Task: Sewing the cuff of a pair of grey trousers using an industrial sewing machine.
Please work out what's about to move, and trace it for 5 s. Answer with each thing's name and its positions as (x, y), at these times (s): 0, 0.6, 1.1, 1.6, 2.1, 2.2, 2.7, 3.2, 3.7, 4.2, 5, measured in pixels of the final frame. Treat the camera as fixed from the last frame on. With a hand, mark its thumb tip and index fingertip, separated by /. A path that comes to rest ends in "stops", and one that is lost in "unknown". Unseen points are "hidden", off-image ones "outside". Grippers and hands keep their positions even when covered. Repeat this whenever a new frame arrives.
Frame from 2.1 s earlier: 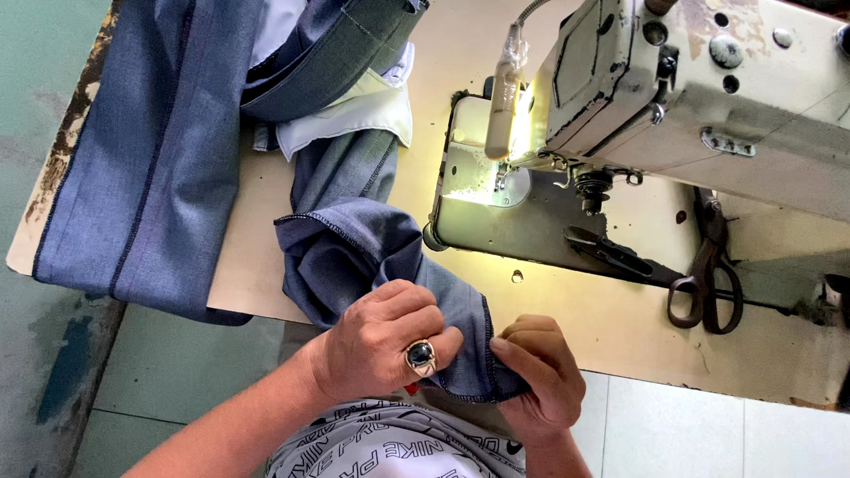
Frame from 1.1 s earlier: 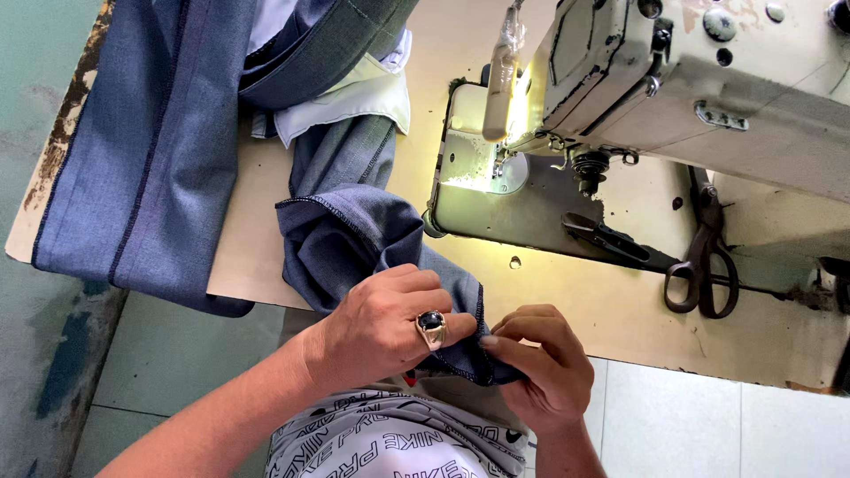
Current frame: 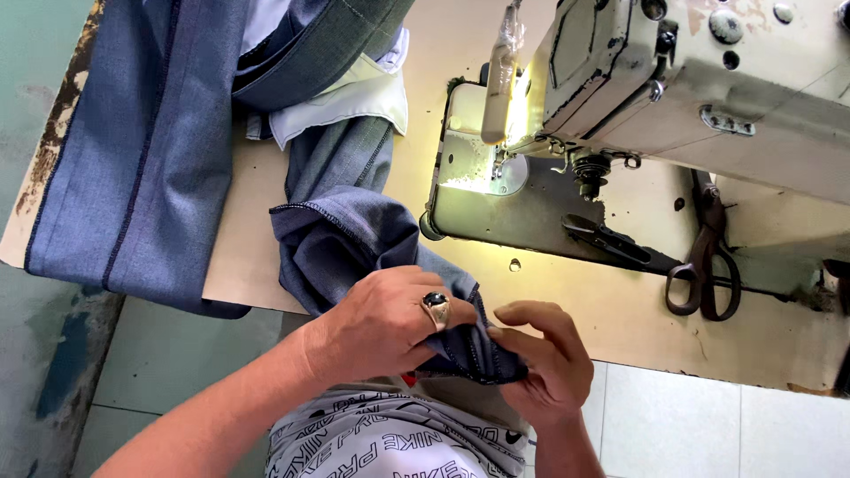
left hand: (456, 322)/(470, 319) (435, 306)/(442, 315) (472, 413)/(452, 400) (468, 338)/(460, 329) (458, 309)/(438, 286) (454, 307)/(438, 285) (470, 316)/(451, 293) (469, 299)/(430, 264) (473, 304)/(450, 290) (469, 363)/(463, 304) (463, 333)/(450, 287)
right hand: (491, 344)/(496, 333) (499, 353)/(502, 328) (487, 356)/(496, 351) (482, 348)/(479, 360) (479, 356)/(474, 353) (478, 369)/(476, 355) (477, 362)/(475, 345) (477, 368)/(471, 333) (485, 357)/(480, 346) (487, 345)/(495, 339) (469, 329)/(480, 309)

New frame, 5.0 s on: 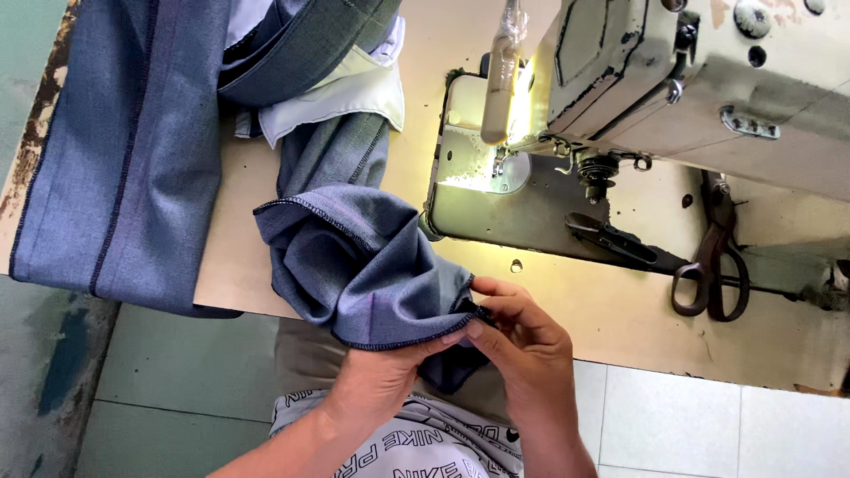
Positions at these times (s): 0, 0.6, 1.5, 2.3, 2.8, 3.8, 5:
left hand: (460, 335)/(447, 287) (456, 335)/(440, 293) (456, 298)/(435, 274) (443, 270)/(417, 236) (452, 269)/(440, 255) (350, 280)/(382, 266) (438, 285)/(445, 271)
right hand: (467, 329)/(478, 309) (463, 332)/(478, 331) (452, 336)/(483, 305) (509, 311)/(511, 302) (474, 297)/(455, 271) (496, 294)/(482, 274) (459, 288)/(453, 287)

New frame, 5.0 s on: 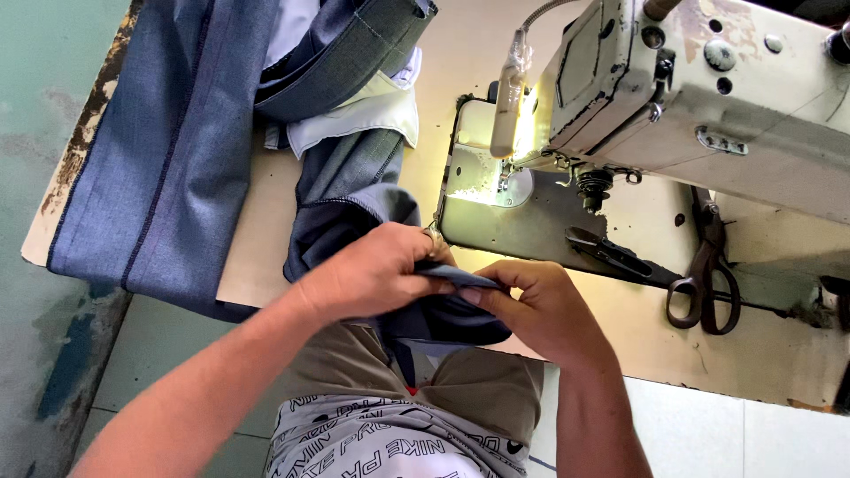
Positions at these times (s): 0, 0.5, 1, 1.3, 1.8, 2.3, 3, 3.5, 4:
grey-blue trousers: (337, 169) (336, 171) (336, 168) (338, 169) (344, 170) (344, 169) (357, 149) (375, 148) (381, 134)
left hand: (453, 290)/(459, 278) (438, 230)/(452, 234) (469, 292)/(454, 266) (469, 274)/(449, 256) (455, 256)/(447, 246) (483, 218)/(476, 186) (478, 176)/(461, 173) (527, 91)/(505, 117) (557, 264)/(541, 232)
right hand: (471, 294)/(466, 293) (479, 290)/(484, 301) (474, 284)/(477, 294) (469, 273)/(470, 277) (472, 269)/(476, 262) (489, 251)/(515, 251) (499, 230)/(492, 213) (536, 244)/(526, 231) (521, 266)/(514, 228)

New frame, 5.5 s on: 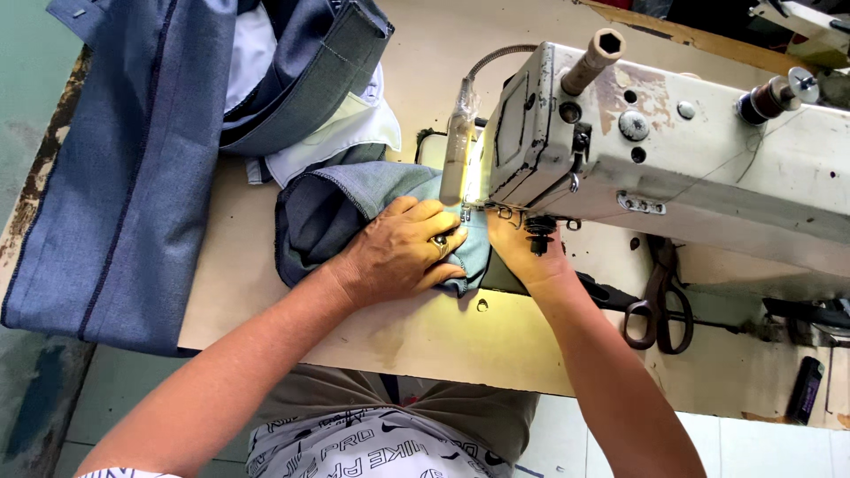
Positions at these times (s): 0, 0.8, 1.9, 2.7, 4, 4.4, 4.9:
grey-blue trousers: (316, 190) (312, 187) (320, 182) (313, 204) (320, 183) (329, 181) (329, 177)
left hand: (468, 272)/(460, 239) (459, 263)/(442, 243) (427, 275)/(416, 278) (419, 263)/(399, 267) (468, 277)/(442, 264) (453, 325)/(442, 265) (450, 328)/(437, 273)
right hand: (470, 213)/(471, 205) (492, 240)/(465, 229) (469, 255)/(454, 239) (438, 270)/(448, 252) (454, 258)/(455, 252) (462, 274)/(463, 272) (451, 296)/(451, 283)

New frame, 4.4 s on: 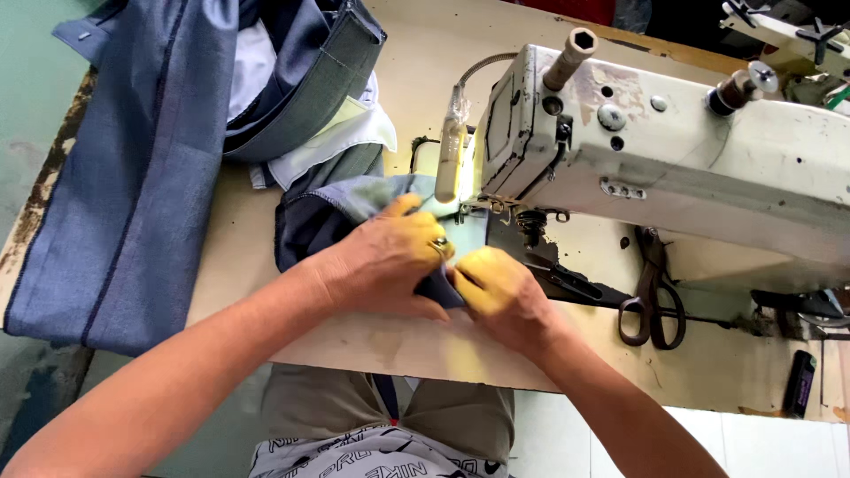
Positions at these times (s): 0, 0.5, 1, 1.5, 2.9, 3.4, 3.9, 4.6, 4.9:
left hand: (447, 327)/(434, 268) (443, 328)/(430, 276) (454, 304)/(445, 251) (427, 289)/(431, 230) (442, 263)/(437, 257) (453, 260)/(444, 254) (442, 280)/(438, 254) (447, 274)/(433, 271) (446, 264)/(427, 268)
right hand: (455, 278)/(455, 276) (444, 298)/(443, 286) (457, 277)/(451, 267) (457, 259)/(456, 244) (458, 279)/(453, 273) (449, 277)/(454, 272) (469, 255)/(469, 263) (464, 255)/(467, 260) (464, 253)/(473, 254)

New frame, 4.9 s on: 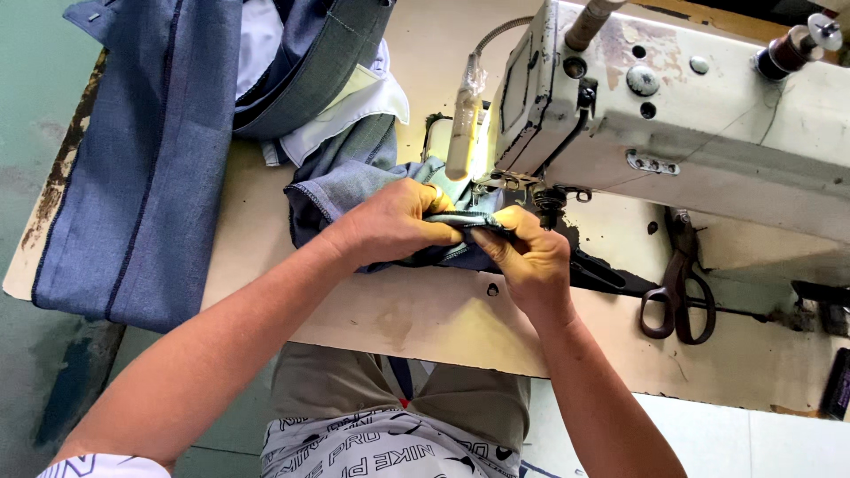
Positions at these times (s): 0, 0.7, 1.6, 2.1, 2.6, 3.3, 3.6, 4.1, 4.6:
left hand: (456, 241)/(436, 245) (453, 234)/(459, 223) (407, 215)/(412, 203) (444, 263)/(431, 254) (437, 247)/(421, 262) (430, 264)/(411, 256) (431, 287)/(419, 271) (444, 297)/(427, 279) (441, 293)/(428, 287)
right hand: (474, 230)/(484, 232) (461, 241)/(456, 233) (449, 253)/(454, 266) (448, 255)/(448, 263) (447, 252)/(445, 246) (439, 272)/(439, 267) (439, 287)/(439, 279) (428, 301)/(436, 291) (443, 285)/(450, 284)

